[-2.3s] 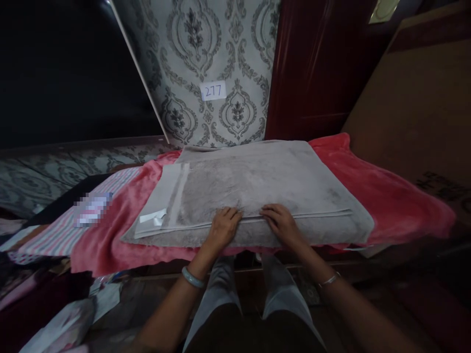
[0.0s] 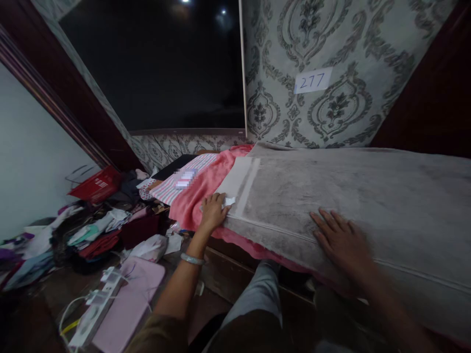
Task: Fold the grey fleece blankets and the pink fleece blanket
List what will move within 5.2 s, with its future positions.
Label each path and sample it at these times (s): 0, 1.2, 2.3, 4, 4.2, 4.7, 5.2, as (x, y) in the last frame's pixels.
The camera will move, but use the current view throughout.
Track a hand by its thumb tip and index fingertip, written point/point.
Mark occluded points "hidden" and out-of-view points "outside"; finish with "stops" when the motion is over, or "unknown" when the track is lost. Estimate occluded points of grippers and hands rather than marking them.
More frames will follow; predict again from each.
grey fleece blanket with white tag: (339, 201) (344, 194) (344, 194) (344, 194) (344, 194) (336, 189) (331, 190)
left hand: (227, 205)/(226, 197) (238, 207)/(238, 197) (254, 203)/(255, 192) (250, 186)/(251, 178) (285, 197)/(283, 186) stops
right hand: (316, 230)/(309, 214) (315, 230)/(308, 214) (315, 230)/(309, 214) (317, 220)/(315, 203) (399, 226)/(395, 205) outside outside

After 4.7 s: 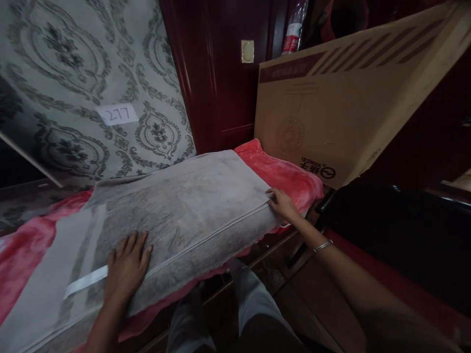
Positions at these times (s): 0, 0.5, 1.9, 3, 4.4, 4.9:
grey fleece blanket with white tag: (175, 213) (175, 214) (175, 213) (186, 215) stops
left hand: (147, 246)/(144, 234) (147, 247)/(145, 234) (207, 242)/(210, 242) (166, 224)/(159, 213) (163, 233)/(161, 222) (119, 272)/(106, 258)
right hand: (271, 202)/(266, 192) (270, 201)/(264, 203) (246, 211)/(244, 212) (177, 211)/(172, 201) (239, 216)/(239, 205) (139, 269)/(140, 248)

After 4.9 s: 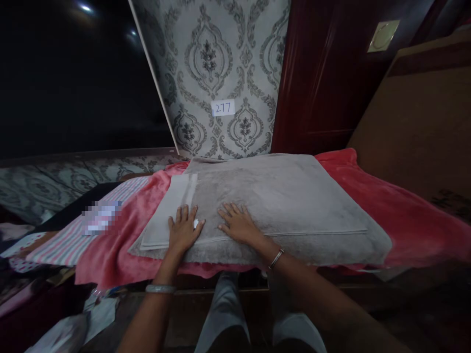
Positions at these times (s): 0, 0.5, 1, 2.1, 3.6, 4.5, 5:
left hand: (201, 221)/(195, 208) (202, 222)/(195, 208) (209, 187)/(205, 179) (206, 178)/(203, 174) (241, 219)/(239, 204) (246, 228)/(243, 213) (245, 226)/(242, 211)
right hand: (217, 226)/(217, 210) (329, 217)/(333, 208) (235, 195)/(233, 184) (239, 184)/(236, 178) (285, 203)/(286, 194) (254, 219)/(252, 205) (353, 218)/(354, 209)

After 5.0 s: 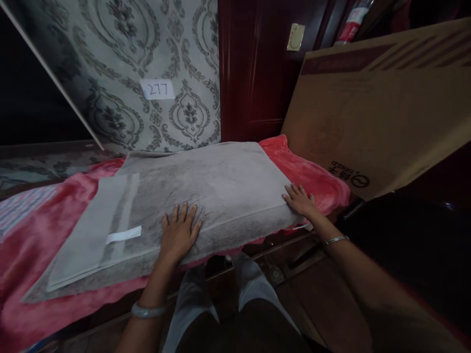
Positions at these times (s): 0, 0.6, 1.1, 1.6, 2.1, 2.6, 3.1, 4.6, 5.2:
left hand: (197, 222)/(194, 208) (201, 226)/(198, 211) (135, 235)/(123, 224) unknown
right hand: (284, 194)/(285, 186) (216, 208)/(214, 197) (215, 207)/(214, 197) (153, 236)/(156, 218) (257, 204)/(261, 193) (193, 196)/(190, 184) (248, 177)/(249, 172) (248, 167)/(251, 162) (237, 196)/(237, 186)

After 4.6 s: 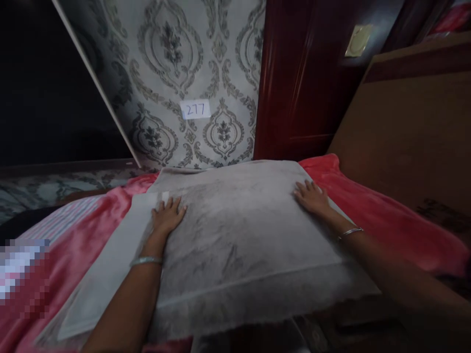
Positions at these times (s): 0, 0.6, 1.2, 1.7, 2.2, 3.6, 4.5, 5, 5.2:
grey fleece blanket with white tag: (227, 227) (227, 227) (227, 227) (227, 227) (239, 239) (229, 229) (232, 234) (228, 233) (228, 233)
left hand: (185, 207)/(179, 199) (222, 259)/(219, 236) (164, 290)/(163, 262) (117, 321)/(113, 294) (106, 326)/(106, 298) (87, 331)/(103, 305) (64, 332)/(93, 301) (108, 284)/(127, 260) (173, 228)/(172, 213)
right hand: (292, 193)/(294, 186) (278, 232)/(277, 217) unknown

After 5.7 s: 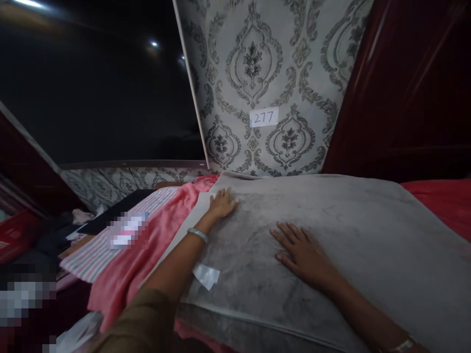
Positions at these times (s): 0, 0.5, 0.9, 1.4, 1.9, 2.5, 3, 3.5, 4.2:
left hand: (237, 202)/(229, 192) (237, 203)/(235, 194) (237, 204)/(238, 196) (237, 203)/(237, 195) (239, 203)/(238, 194) (242, 204)/(239, 196) (258, 268)/(253, 241) (259, 269)/(255, 241) unknown
right hand: (276, 253)/(269, 232) (253, 210)/(250, 202) (262, 204)/(264, 196) (385, 210)/(389, 205) (265, 226)/(266, 211) (428, 265)/(437, 250) (431, 267)/(439, 252) (278, 272)/(272, 246) outside

